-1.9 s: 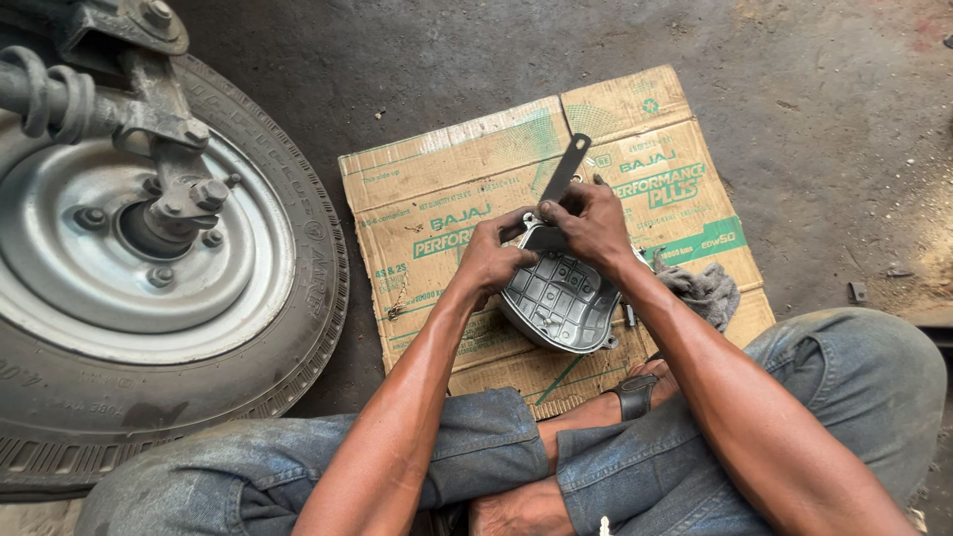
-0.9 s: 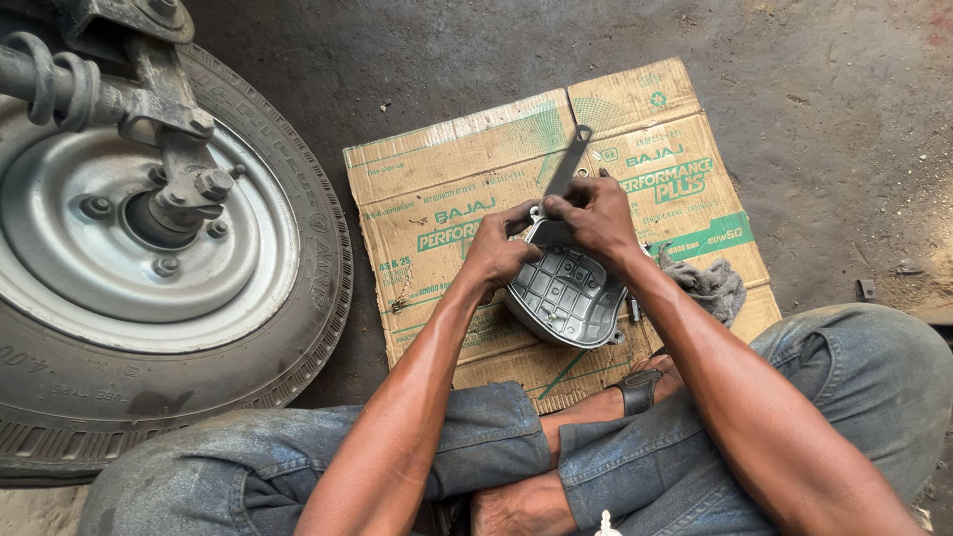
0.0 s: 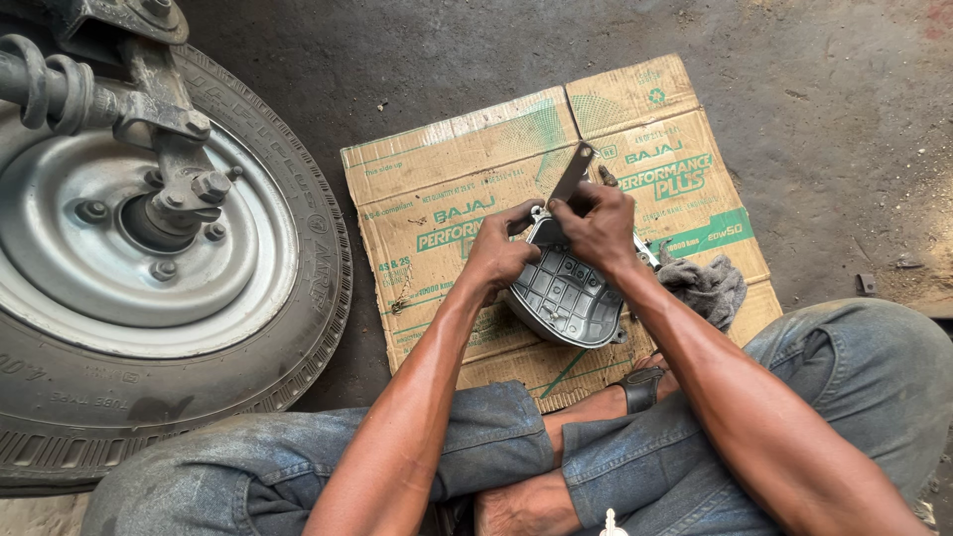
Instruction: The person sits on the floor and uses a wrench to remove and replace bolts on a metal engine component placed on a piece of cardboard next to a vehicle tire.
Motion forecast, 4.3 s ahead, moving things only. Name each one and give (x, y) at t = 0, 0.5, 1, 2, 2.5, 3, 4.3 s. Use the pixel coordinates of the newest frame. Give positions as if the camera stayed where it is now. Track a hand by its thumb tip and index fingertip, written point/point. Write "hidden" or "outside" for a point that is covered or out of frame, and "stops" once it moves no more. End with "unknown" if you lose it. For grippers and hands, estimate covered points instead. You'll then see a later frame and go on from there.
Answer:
silver metal engine cover: (567, 289) (565, 288) (565, 289) (568, 288) (570, 292) (566, 291) (514, 265)
flat dark metal scraper blade: (569, 180) (561, 185) (561, 181) (549, 190) (558, 187) (559, 188) (602, 176)
left hand: (533, 255)/(539, 204) (532, 254)/(537, 203) (531, 256)/(538, 205) (528, 258)/(534, 206) (534, 261)/(540, 207) (530, 260)/(537, 206) (488, 198)/(487, 192)
right hand: (558, 199)/(557, 199) (546, 208)/(546, 207) (551, 201)/(549, 197) (548, 208)/(548, 201) (551, 203)/(550, 193) (546, 208)/(548, 206) (589, 206)/(587, 201)

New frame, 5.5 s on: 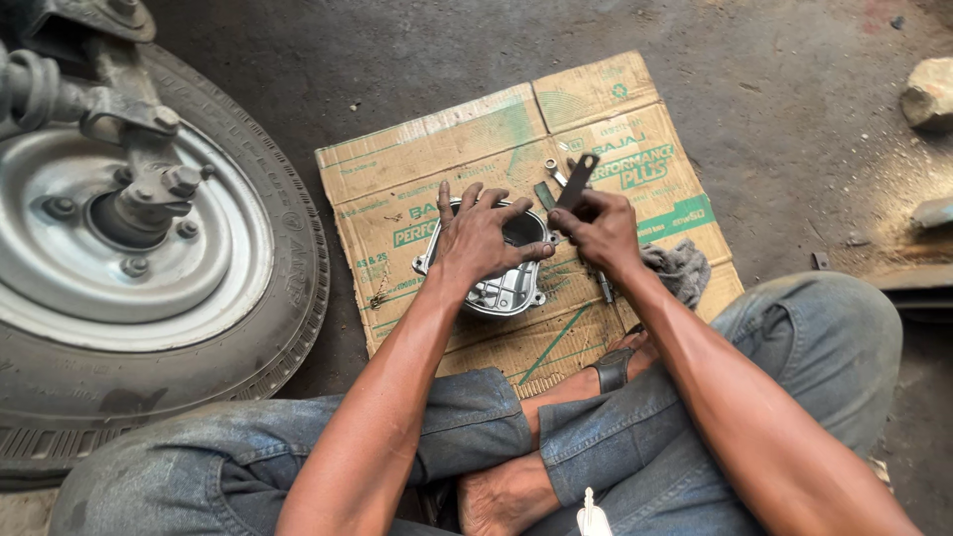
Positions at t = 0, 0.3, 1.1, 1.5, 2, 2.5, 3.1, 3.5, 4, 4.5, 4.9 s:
flat dark metal scraper blade: (575, 186) (586, 182) (562, 193) (557, 194) (556, 200) (554, 194) (553, 207) (552, 205) (554, 184) (546, 189) (556, 200)

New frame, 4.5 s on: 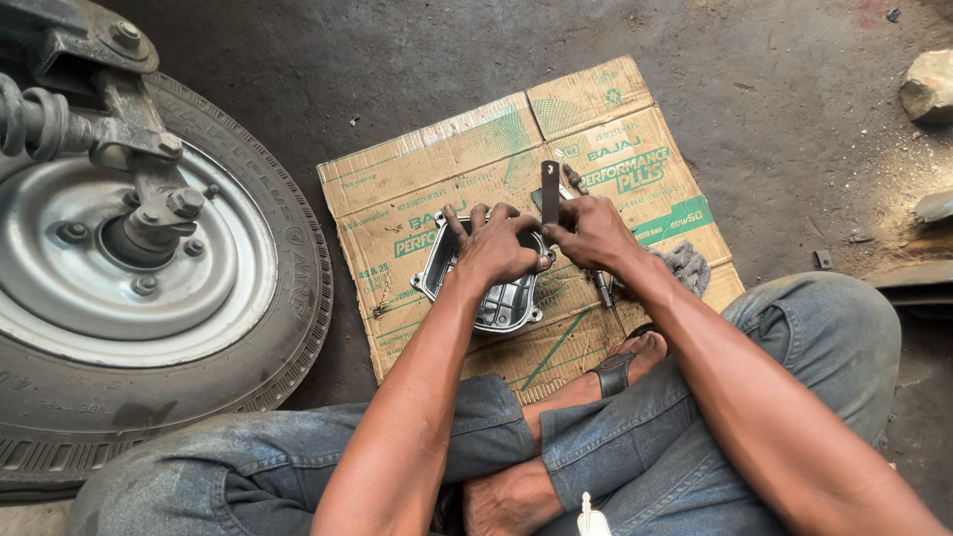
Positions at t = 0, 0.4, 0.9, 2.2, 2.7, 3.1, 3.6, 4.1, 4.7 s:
flat dark metal scraper blade: (549, 195) (560, 205) (566, 208) (567, 200) (570, 193) (566, 191) (566, 196) (557, 203) (548, 209)

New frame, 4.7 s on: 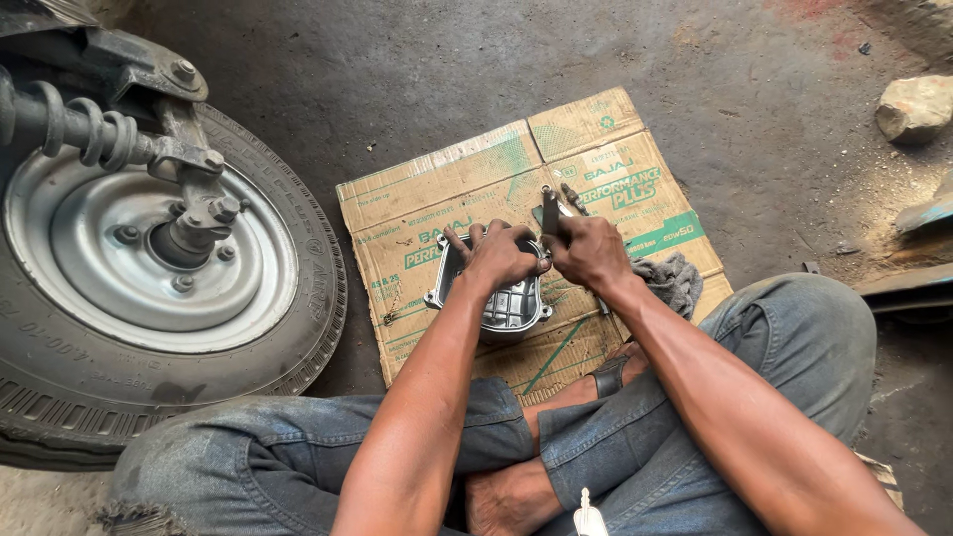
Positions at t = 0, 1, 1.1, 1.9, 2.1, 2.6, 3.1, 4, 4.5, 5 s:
flat dark metal scraper blade: (549, 216) (570, 206) (560, 212) (564, 207) (572, 204) (574, 209) (567, 212) (553, 212) (553, 212) (586, 198)
left hand: (549, 271)/(534, 240) (551, 270)/(532, 237) (551, 270)/(532, 238) (553, 272)/(530, 237) (552, 272)/(530, 238) (552, 273)/(533, 241) (551, 272)/(530, 241) (553, 273)/(528, 237) (550, 273)/(520, 239) (554, 288)/(517, 226)
right hand: (552, 239)/(554, 240) (555, 224)/(558, 227) (547, 236)/(552, 234) (549, 225)/(551, 221) (568, 221)/(575, 233) (567, 224)/(567, 229) (559, 232)/(564, 231) (546, 237)/(551, 236) (546, 236)/(550, 233) (579, 226)/(584, 219)

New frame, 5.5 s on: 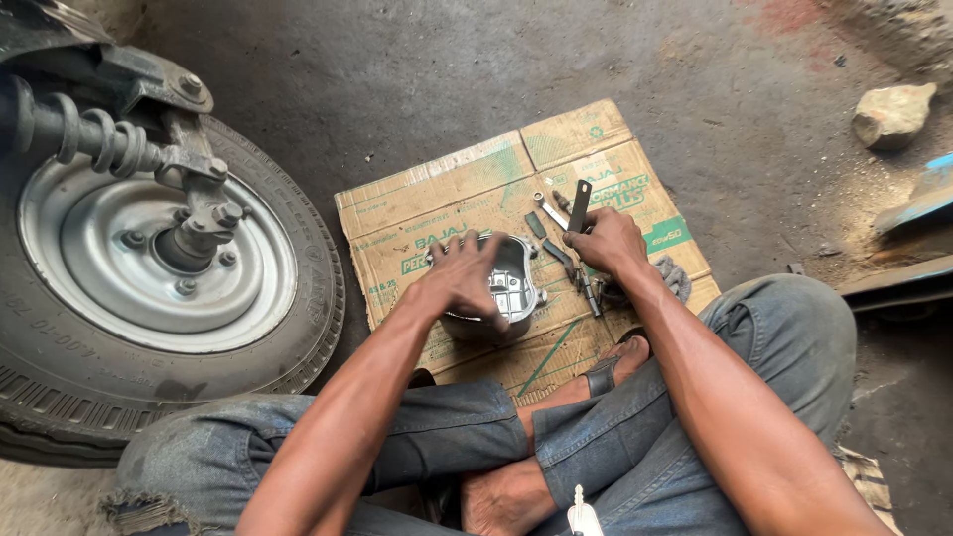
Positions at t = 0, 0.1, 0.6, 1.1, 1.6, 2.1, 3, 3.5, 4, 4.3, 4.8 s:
silver metal engine cover: (485, 286) (488, 285) (510, 288) (508, 281) (510, 270) (501, 276) (496, 274) (505, 268) (502, 265) (506, 263) (523, 257)
flat dark metal scraper blade: (579, 208) (592, 202) (565, 204) (553, 208) (596, 170) (555, 235) (560, 263) stops
grey cloth rag: (667, 281) (667, 281) (667, 281) (667, 281) (667, 281) (667, 281) (449, 245) (461, 221) (547, 192) (663, 283) (688, 277)
left hand: (503, 333)/(502, 230) (501, 321)/(490, 227) (487, 305)/(495, 234) (531, 260)/(512, 237) (462, 211)/(457, 248) (458, 214)/(447, 256) (455, 212)/(472, 249) (445, 202)/(464, 250) (442, 208)/(452, 253) (450, 207)/(457, 252) (461, 199)/(470, 250)
right hand: (568, 239)/(578, 230) (573, 231)/(586, 224) (545, 223)/(546, 227) (537, 224)/(541, 229) (570, 188)/(567, 198) (553, 258)/(566, 255) (463, 236)/(468, 232) (473, 217)/(474, 216) (535, 171)/(560, 171) (614, 255)/(624, 241) (581, 231)/(578, 224)

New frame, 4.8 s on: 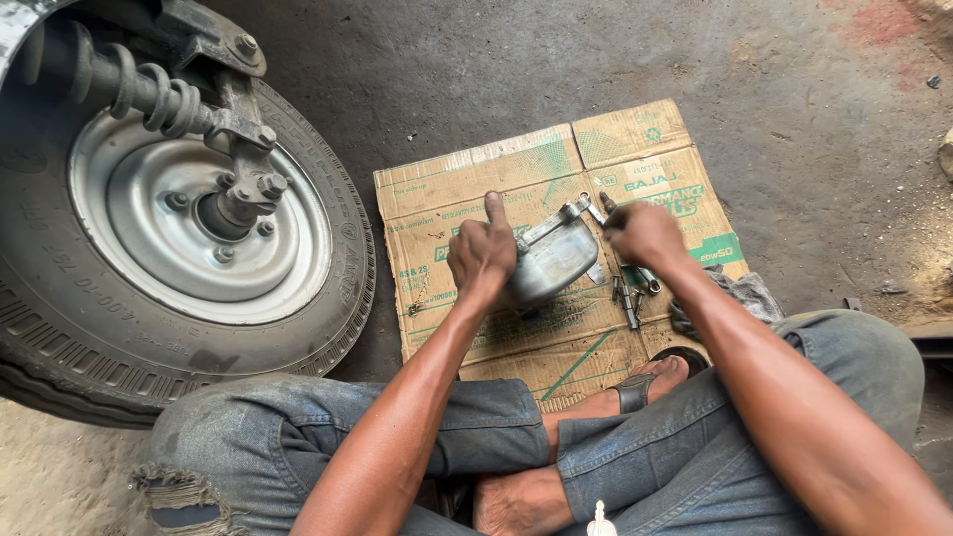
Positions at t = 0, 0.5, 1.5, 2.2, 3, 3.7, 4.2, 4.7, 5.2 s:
silver metal engine cover: (551, 261) (547, 262) (553, 276) (554, 260) (559, 250) (560, 254) (565, 250) stops
left hand: (491, 194)/(495, 250) (498, 190)/(517, 248) (532, 205)/(530, 255) (572, 252)/(548, 211) (552, 230)/(553, 200) (560, 235)/(556, 204) (557, 235)/(562, 198) (563, 234)/(554, 205) (566, 239)/(559, 210)
right hand: (610, 236)/(606, 227) (569, 224)/(547, 215) (575, 224)/(556, 216) (570, 212)/(552, 194) (544, 243)/(540, 228) (551, 228)/(550, 210) (555, 248)/(544, 230) (598, 192)/(592, 189) (580, 231)/(580, 197)

